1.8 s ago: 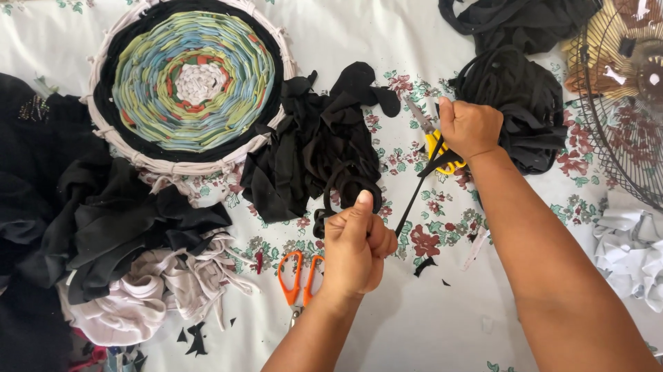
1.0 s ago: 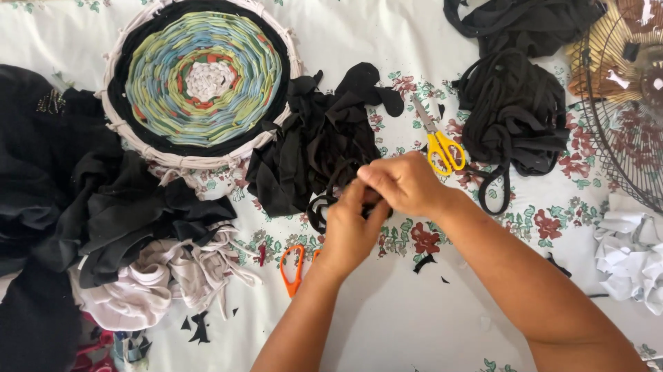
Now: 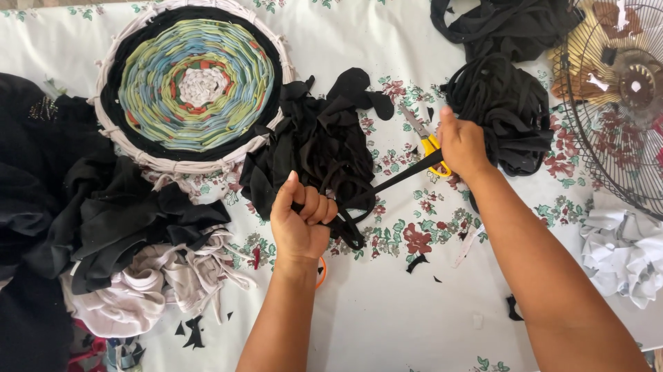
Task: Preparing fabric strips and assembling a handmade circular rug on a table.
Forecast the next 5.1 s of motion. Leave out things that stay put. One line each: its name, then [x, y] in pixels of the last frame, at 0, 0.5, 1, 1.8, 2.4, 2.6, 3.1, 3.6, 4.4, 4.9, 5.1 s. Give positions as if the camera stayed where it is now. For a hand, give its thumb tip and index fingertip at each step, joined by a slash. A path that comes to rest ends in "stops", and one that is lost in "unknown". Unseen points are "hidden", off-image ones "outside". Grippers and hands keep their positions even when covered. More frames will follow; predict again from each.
long black fabric strip: [394, 179] [398, 168] [399, 162] [384, 166] [380, 178] [391, 172] [387, 157] [402, 153] [421, 166] [429, 173] [429, 172]
left hand: [290, 176]/[293, 210] [329, 181]/[332, 219] [314, 177]/[319, 214] [378, 171]/[336, 137] [402, 195]/[382, 150] [384, 189]/[383, 186] [346, 171]/[348, 183] [372, 183]/[368, 189] [392, 195]/[379, 207] [408, 210]/[387, 224] [407, 210]/[388, 225]
right hand: [443, 110]/[440, 142] [449, 99]/[458, 120] [453, 101]/[459, 120] [385, 133]/[403, 149] [385, 140]/[389, 167] [405, 137]/[405, 161] [421, 152]/[415, 147] [436, 119]/[434, 129] [476, 116]/[475, 131] [479, 120]/[476, 136] [480, 121]/[476, 136]

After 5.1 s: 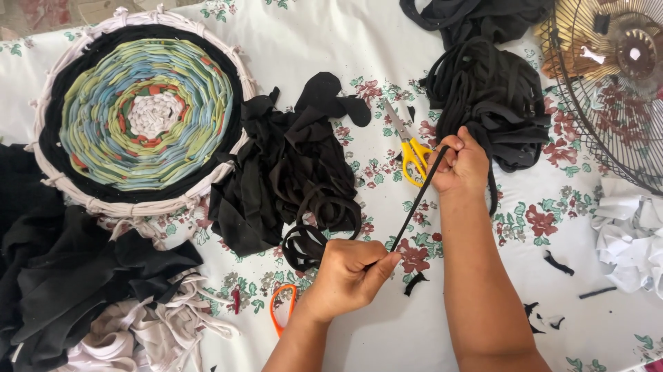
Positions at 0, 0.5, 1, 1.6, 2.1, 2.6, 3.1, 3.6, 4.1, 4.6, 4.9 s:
long black fabric strip: [417, 200] [397, 185] [301, 247] [397, 155] [418, 128] [390, 151] [444, 131] stops
long black fabric strip: hidden hidden hidden hidden hidden hidden hidden [342, 212] [368, 214] [355, 225] [362, 221]
left hand: [398, 255]/[379, 273] [355, 227]/[351, 241] [244, 204]/[268, 203] [307, 217]/[310, 195] [329, 220]/[320, 208] [314, 213]/[312, 209] [312, 212]/[307, 202] [331, 224]/[316, 188] [333, 218]/[341, 208] [342, 222]/[350, 221] [345, 224]/[349, 225]
right hand: [465, 128]/[464, 145] [461, 116]/[460, 133] [316, 287]/[285, 242] [510, 121]/[526, 115] [360, 202]/[345, 172] [385, 192]/[376, 185] [345, 196]/[346, 176] [354, 214]/[355, 206] [403, 207]/[403, 206] [365, 225]/[364, 218] [378, 210]/[372, 213]

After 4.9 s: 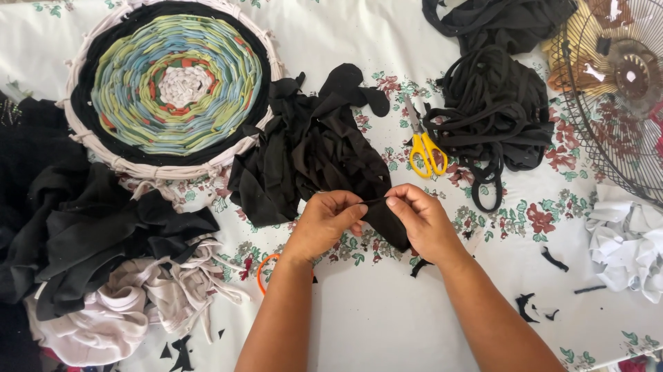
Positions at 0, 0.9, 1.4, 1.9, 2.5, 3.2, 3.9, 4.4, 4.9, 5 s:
long black fabric strip: [377, 209] [365, 212] [370, 215] [370, 218] [378, 198] [399, 188] [401, 196] [393, 193] [360, 175] [365, 174]
left hand: [364, 209]/[366, 211] [355, 202]/[362, 214] [361, 211]/[367, 210] [362, 221]/[369, 218] [310, 178]/[318, 188] [340, 190]/[341, 234] [338, 203]/[339, 249] [330, 201]/[331, 246] [346, 150]/[365, 158] [341, 140]/[363, 151]
right hand: [392, 201]/[385, 204] [372, 217]/[370, 210] [380, 213]/[376, 213] [378, 213]/[381, 212] [446, 176]/[440, 194] [432, 91]/[443, 113] [434, 93]/[445, 116] [431, 95]/[443, 117] [348, 142]/[365, 163] [350, 136]/[367, 162]

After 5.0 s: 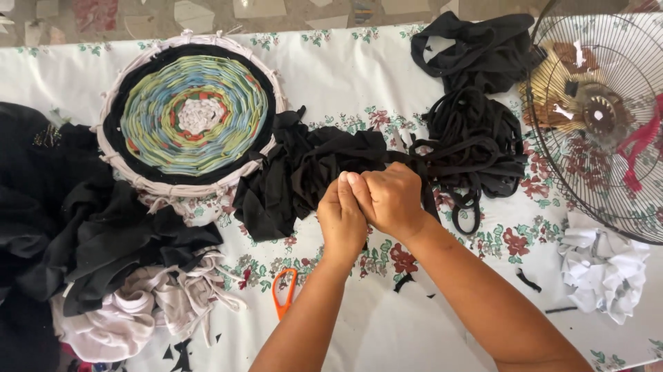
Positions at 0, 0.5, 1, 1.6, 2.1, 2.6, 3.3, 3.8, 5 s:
long black fabric strip: [363, 205] [355, 196] [388, 208] [410, 226] [379, 180] [370, 196] [364, 188] [354, 201] [410, 228]
left hand: [343, 174]/[362, 184] [300, 187]/[301, 214] [316, 193]/[319, 218] [367, 211]/[354, 238] [342, 200]/[350, 230] [371, 179]/[366, 203] [325, 182]/[333, 216] [313, 183]/[320, 214] [410, 248]/[391, 269]
right hand: [351, 173]/[365, 195] [401, 155]/[411, 170] [447, 135]/[444, 134] [455, 127]/[449, 122] [431, 123]/[428, 116] [370, 182]/[360, 165] [402, 158]/[407, 176] [380, 192]/[388, 190] [455, 139]/[453, 129]

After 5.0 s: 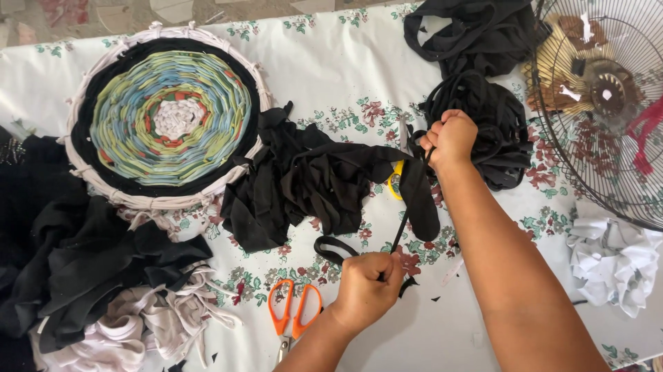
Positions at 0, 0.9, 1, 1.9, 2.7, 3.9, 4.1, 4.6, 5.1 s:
long black fabric strip: [400, 229] [366, 246] [364, 239] [369, 255] [343, 270] [343, 277] [342, 277] [349, 268] [367, 237]
wide black fabric strip: [415, 188] [415, 188] [415, 188] [415, 203] [441, 218] [434, 230] [467, 222] [466, 220] [465, 209]
left hand: [399, 255]/[379, 280] [386, 269]/[380, 277] [387, 264]/[379, 275] [372, 245]/[369, 244] [316, 272]/[308, 241] [305, 279]/[307, 258] [304, 284]/[310, 262] [324, 270]/[322, 264] [368, 216]/[365, 198]
right hand: [446, 126]/[444, 116] [508, 120]/[509, 118] [504, 128]/[503, 126] [394, 153]/[397, 140] [451, 181]/[449, 167] [409, 194]/[411, 187] [394, 206]/[398, 195] [394, 222]/[392, 207] [408, 210]/[404, 204]

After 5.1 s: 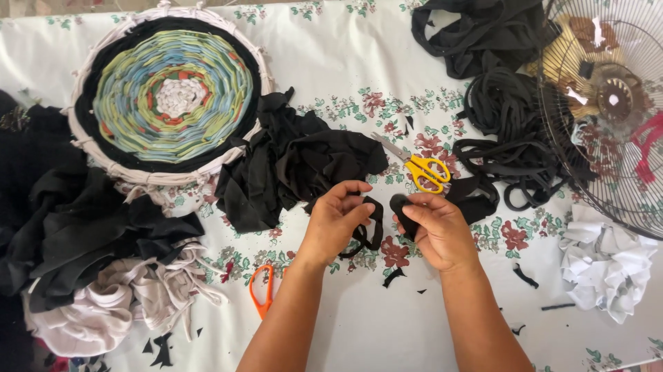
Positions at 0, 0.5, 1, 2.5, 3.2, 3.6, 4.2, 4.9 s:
long black fabric strip: [369, 227] [384, 221] [383, 223] [376, 223] [378, 224] [380, 224] [386, 230] [376, 239]
left hand: [371, 207]/[370, 190] [379, 211]/[380, 183] [382, 207]/[384, 204] [376, 207]/[383, 208] [378, 212]/[384, 210] [381, 215]/[384, 212] [384, 221]/[389, 216] [378, 219]/[383, 219]
right hand: [411, 206]/[408, 199] [394, 211]/[390, 207] [393, 215]/[394, 213] [391, 216]/[390, 209] [391, 213]/[393, 208] [390, 217]/[392, 212] [396, 218]/[396, 211] [393, 227]/[388, 221]

